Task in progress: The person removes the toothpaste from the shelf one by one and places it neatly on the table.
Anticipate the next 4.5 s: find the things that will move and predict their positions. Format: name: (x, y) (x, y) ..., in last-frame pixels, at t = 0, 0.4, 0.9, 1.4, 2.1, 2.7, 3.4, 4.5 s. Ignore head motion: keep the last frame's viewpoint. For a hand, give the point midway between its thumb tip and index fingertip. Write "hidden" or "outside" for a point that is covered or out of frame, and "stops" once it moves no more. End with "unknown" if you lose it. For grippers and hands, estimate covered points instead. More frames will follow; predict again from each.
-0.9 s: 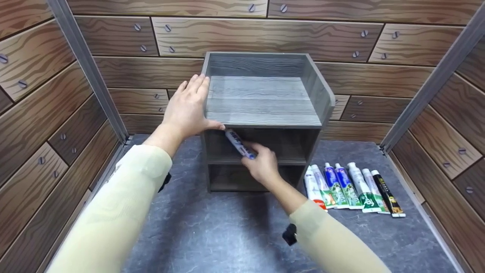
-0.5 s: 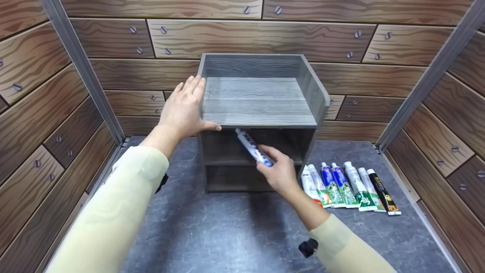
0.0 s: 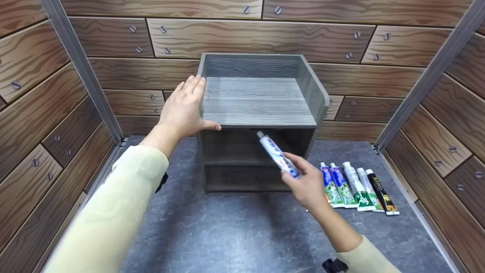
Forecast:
white and blue toothpaste tube: (278, 155) (297, 160) (334, 169) (381, 167) (396, 175) (395, 185) (393, 190) hidden
right hand: (289, 166) (309, 172) (345, 182) (388, 179) (402, 184) (401, 192) (399, 195) unknown

